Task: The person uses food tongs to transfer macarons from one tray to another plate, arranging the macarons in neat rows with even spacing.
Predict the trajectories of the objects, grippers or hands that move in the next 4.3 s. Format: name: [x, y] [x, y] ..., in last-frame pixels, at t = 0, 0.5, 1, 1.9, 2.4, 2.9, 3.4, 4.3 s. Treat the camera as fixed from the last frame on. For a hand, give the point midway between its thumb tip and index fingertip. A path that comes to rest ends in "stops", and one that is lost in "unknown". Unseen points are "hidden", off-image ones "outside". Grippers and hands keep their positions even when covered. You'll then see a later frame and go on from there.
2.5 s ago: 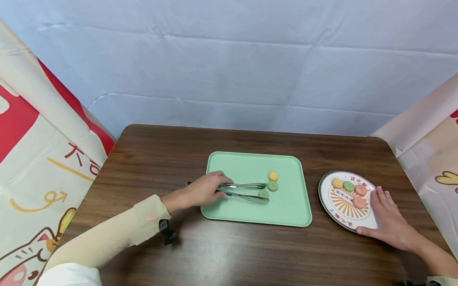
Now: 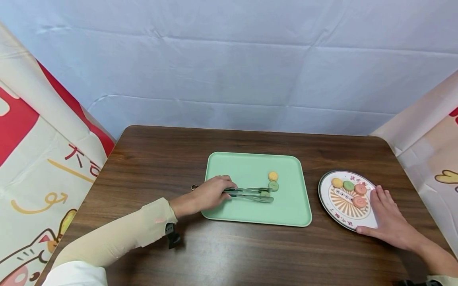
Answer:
metal food tongs: [235, 192] [235, 191] [237, 190] [241, 188] [250, 187] [258, 185] [267, 184] [291, 187]
green macaron: [265, 194] [265, 193] [266, 193] [271, 190] [280, 189] [290, 187] [298, 187] [322, 191]
left hand: [239, 193] [240, 192] [240, 191] [245, 189] [253, 188] [262, 186] [270, 185] [292, 188]

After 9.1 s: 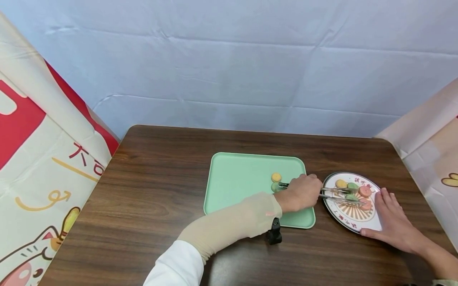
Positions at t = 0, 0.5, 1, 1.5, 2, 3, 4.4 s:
metal food tongs: [325, 191] [321, 190] [317, 190] [317, 190] [317, 188] [316, 179] [294, 172]
left hand: [321, 195] [316, 192] [313, 192] [312, 192] [316, 188] [318, 181] [296, 174]

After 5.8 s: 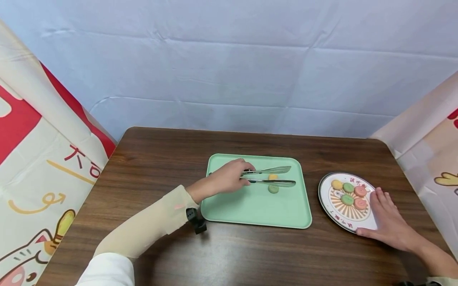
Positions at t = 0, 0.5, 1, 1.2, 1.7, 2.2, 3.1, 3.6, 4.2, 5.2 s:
metal food tongs: [254, 176] [242, 178] [235, 182] [235, 184] [238, 186] [243, 186] [250, 187] [250, 187] [250, 187] [251, 181]
left hand: [259, 177] [247, 180] [239, 184] [239, 186] [242, 187] [248, 188] [254, 188] [255, 188] [254, 189] [256, 183]

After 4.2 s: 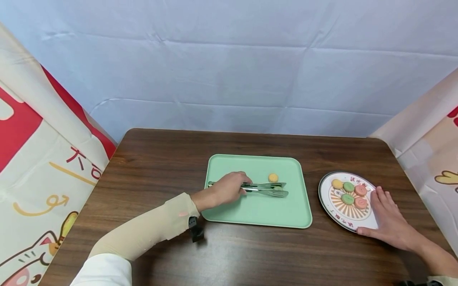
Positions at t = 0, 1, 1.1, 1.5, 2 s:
metal food tongs: [250, 187] [252, 181] [252, 181] [256, 180] [266, 180]
green macaron: [278, 188] [280, 182] [281, 182] [284, 181] [294, 182]
left hand: [254, 189] [256, 183] [256, 182] [260, 181] [270, 182]

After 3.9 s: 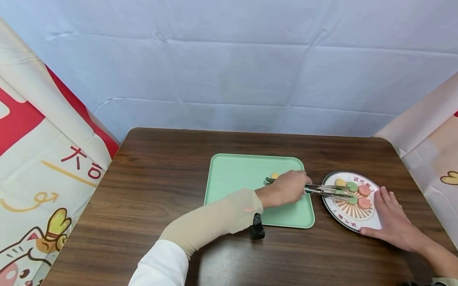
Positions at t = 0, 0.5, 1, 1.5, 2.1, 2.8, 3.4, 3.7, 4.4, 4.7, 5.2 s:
metal food tongs: [313, 188] [315, 189] [316, 190] [316, 190] [316, 189] [315, 189] [314, 187] [312, 187] [299, 184] [293, 182] [278, 181]
left hand: [313, 188] [312, 187] [313, 188] [313, 188] [314, 187] [315, 190] [316, 188] [314, 188] [302, 185] [295, 183] [280, 182]

